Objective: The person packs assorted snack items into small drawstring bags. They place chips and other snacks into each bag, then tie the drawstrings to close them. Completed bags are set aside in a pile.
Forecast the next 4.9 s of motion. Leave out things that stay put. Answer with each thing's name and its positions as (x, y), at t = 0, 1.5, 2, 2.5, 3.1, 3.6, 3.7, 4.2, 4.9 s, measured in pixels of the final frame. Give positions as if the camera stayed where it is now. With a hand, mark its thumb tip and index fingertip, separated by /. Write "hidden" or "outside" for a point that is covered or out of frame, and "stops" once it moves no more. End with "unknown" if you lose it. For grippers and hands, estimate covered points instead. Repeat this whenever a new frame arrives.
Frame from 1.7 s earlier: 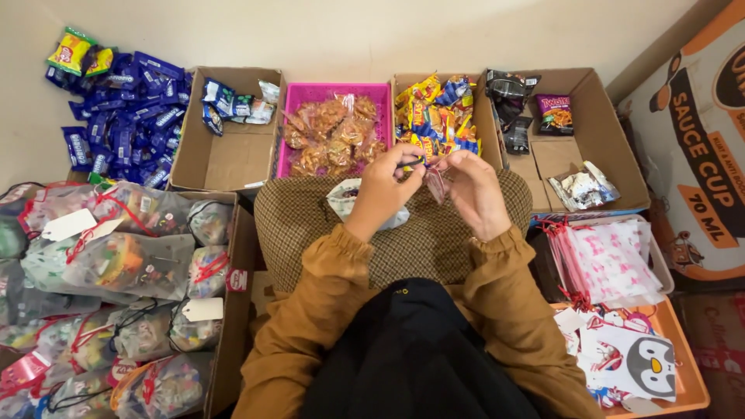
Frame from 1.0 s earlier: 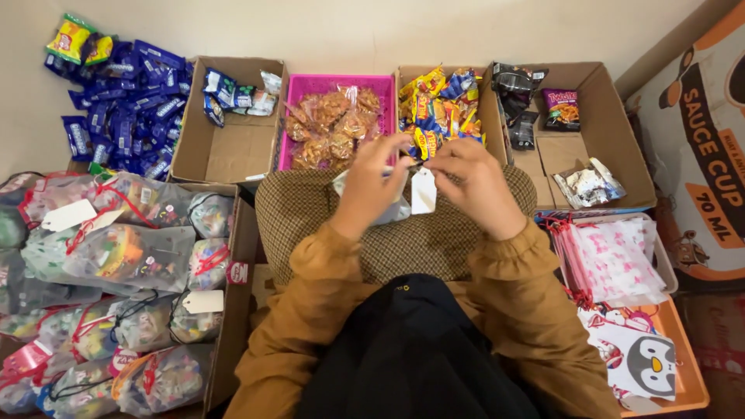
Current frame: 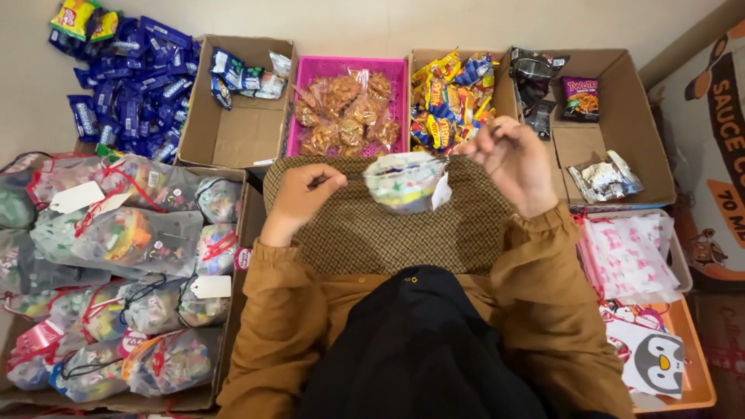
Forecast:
filled translucent bag with black drawstring: (404, 184) (404, 193) (403, 198) (403, 194) (407, 192) (396, 182) (393, 183) (259, 193) (167, 183)
white gift tag: (441, 192) hidden hidden (406, 172) (439, 172) (398, 148) (394, 146) hidden hidden
left hand: (343, 177)/(345, 179) (408, 143)/(425, 132) (413, 145)/(417, 133) (382, 144)/(397, 141) (404, 199)/(394, 174) (384, 171)/(385, 156) (376, 168)/(379, 152) (298, 206)/(240, 153) (180, 174)/(127, 172)
right hand: (502, 125)/(501, 139) (443, 159)/(429, 149) (426, 156)/(417, 146) (454, 140)/(444, 153) (451, 159)/(441, 157) (422, 180)/(428, 125) (403, 194)/(410, 129) (289, 180)/(272, 124) (219, 202)/(201, 159)

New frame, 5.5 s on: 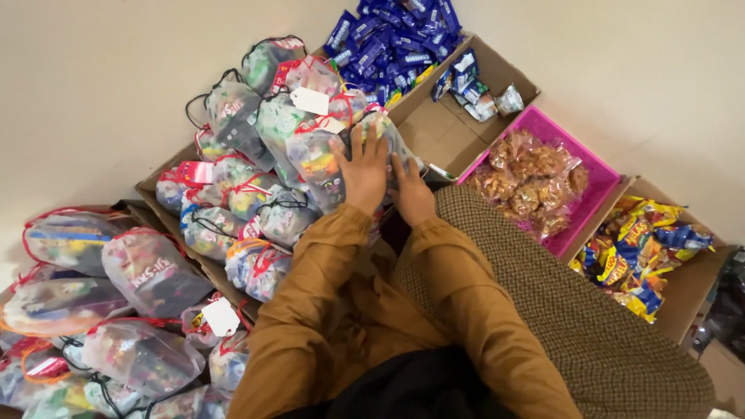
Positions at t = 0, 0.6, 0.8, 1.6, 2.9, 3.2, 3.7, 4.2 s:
filled translucent bag with black drawstring: (387, 142) (377, 155) stops
pink-patterned bag with red drawstring: outside outside outside outside outside outside outside (695, 329)
left hand: (387, 159)/(385, 141) (478, 222)/(483, 207) (548, 291)/(555, 278) outside outside (723, 401)/(733, 410) (654, 348)/(701, 346) (634, 288)/(661, 287)
right hand: (390, 194)/(394, 155) (490, 219)/(496, 209) (603, 284)/(615, 274) outside outside outside (677, 386)/(688, 385) (717, 325)/(717, 322)

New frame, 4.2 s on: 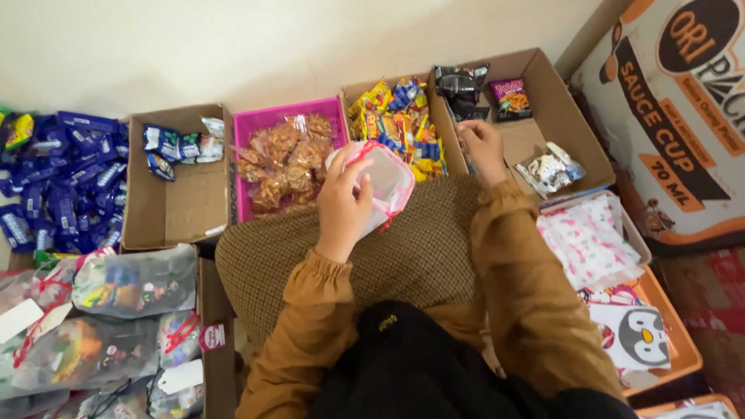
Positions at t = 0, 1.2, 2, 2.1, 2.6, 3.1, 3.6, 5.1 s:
pink-patterned bag with red drawstring: (375, 184) (344, 157) (313, 229) (314, 230) (325, 228) (305, 225) (278, 230) (340, 212)
purple and black Twistko packet: hidden (465, 85) (430, 178) (421, 187) (395, 210) (381, 228) (370, 204) (358, 209)
left hand: (367, 177)/(372, 161) (330, 158)/(323, 133) (329, 234)/(297, 180) (330, 233)/(297, 179) (341, 243)/(335, 182) (342, 245)/(344, 193) (337, 238)/(325, 186) (351, 241)/(336, 191)
right hand: (459, 128)/(458, 124) (468, 101)/(475, 86) (471, 181)/(447, 172) (458, 195)/(441, 171) (415, 230)/(426, 192) (400, 249)/(385, 228) (371, 229)/(374, 185) (358, 217)/(367, 191)

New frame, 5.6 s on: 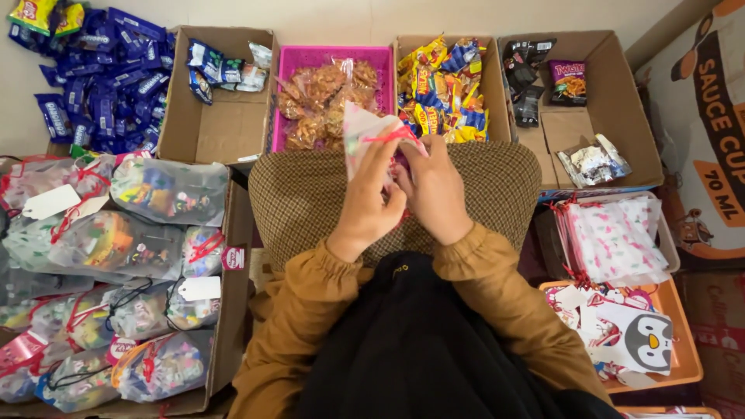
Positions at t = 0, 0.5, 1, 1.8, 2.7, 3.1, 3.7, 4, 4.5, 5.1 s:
pink-patterned bag with red drawstring: (375, 142) (369, 155) (340, 153) (345, 137) (378, 166) (365, 139) (393, 141) (394, 147) (397, 150) (391, 166)
purple and black Twistko packet: (393, 169) (367, 151) (340, 151) (342, 135) (371, 164) hidden hidden hidden hidden hidden
yellow, blue and red snack packet: hidden hidden hidden (461, 86) (436, 153) (420, 169) (431, 165) (415, 171) (409, 185) (396, 172)
left hand: (397, 185)/(405, 131) (358, 170)/(357, 117) (330, 169)/(323, 120) (335, 152)/(326, 104) (380, 181)/(376, 123) (397, 186)/(402, 127) (416, 198)/(435, 145) (408, 196)/(426, 142) (412, 200)/(428, 145) (388, 185)/(392, 133)
right hand: (401, 170)/(405, 151) (427, 117)/(428, 118) (454, 101)/(465, 100) (456, 99)/(464, 99) (421, 177)/(442, 141) (408, 183)/(430, 144) (420, 169)/(433, 157) (402, 184)/(414, 158) (417, 165)/(419, 155) (395, 175)/(412, 150)

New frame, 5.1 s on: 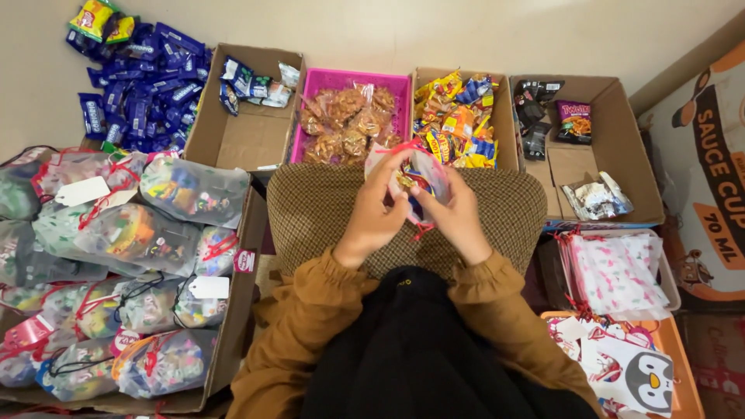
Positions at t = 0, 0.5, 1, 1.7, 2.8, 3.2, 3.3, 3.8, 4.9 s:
pink-patterned bag with red drawstring: (407, 180) (375, 175) (291, 142) (237, 119) (290, 137) (358, 185) (373, 188) (408, 176) (392, 186)
yellow, blue and red snack packet: (412, 186) (381, 177) (291, 142) (236, 117) (293, 140) (361, 186) (377, 195) (418, 193) (406, 201)
white, green and orange snack packet: (289, 74) (289, 74) (289, 74) (293, 74) (363, 90) (407, 145) (419, 163) (424, 174) (395, 184)
left hand: (405, 197)/(413, 149) (369, 185)/(368, 160) (271, 145)/(267, 120) (230, 134)/(216, 117) (278, 152)/(263, 112) (344, 173)/(337, 143) (356, 182)/(354, 148) (406, 199)/(426, 153) (402, 205)/(378, 172)
right hand: (410, 190)/(428, 168) (384, 181)/(389, 159) (304, 148)/(290, 124) (302, 90)/(303, 87) (372, 105)/(375, 78) (411, 162)/(421, 132) (420, 177)/(431, 150) (439, 192)/(432, 170) (422, 194)/(418, 188)

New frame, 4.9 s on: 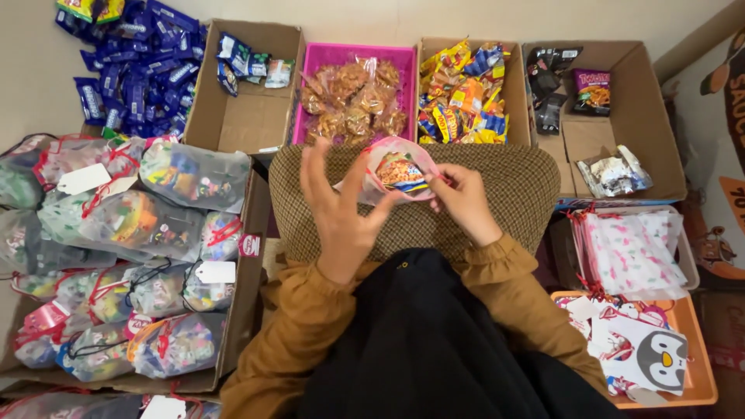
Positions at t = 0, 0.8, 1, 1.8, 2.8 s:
pink-patterned bag with red drawstring: (396, 171) (400, 188) (399, 181) (389, 174) (343, 115)
white, green and orange snack packet: (398, 170) (390, 176) (395, 172) (378, 167) (325, 102)
left hand: (405, 193)/(378, 159) (397, 205)/(394, 192) (404, 204)/(398, 193) (389, 198)/(378, 170) (167, 81)/(164, 80)
right hand: (426, 179)/(423, 172) (425, 172)/(417, 164) (427, 169)/(421, 160) (417, 152)/(411, 147) (371, 102)/(369, 104)

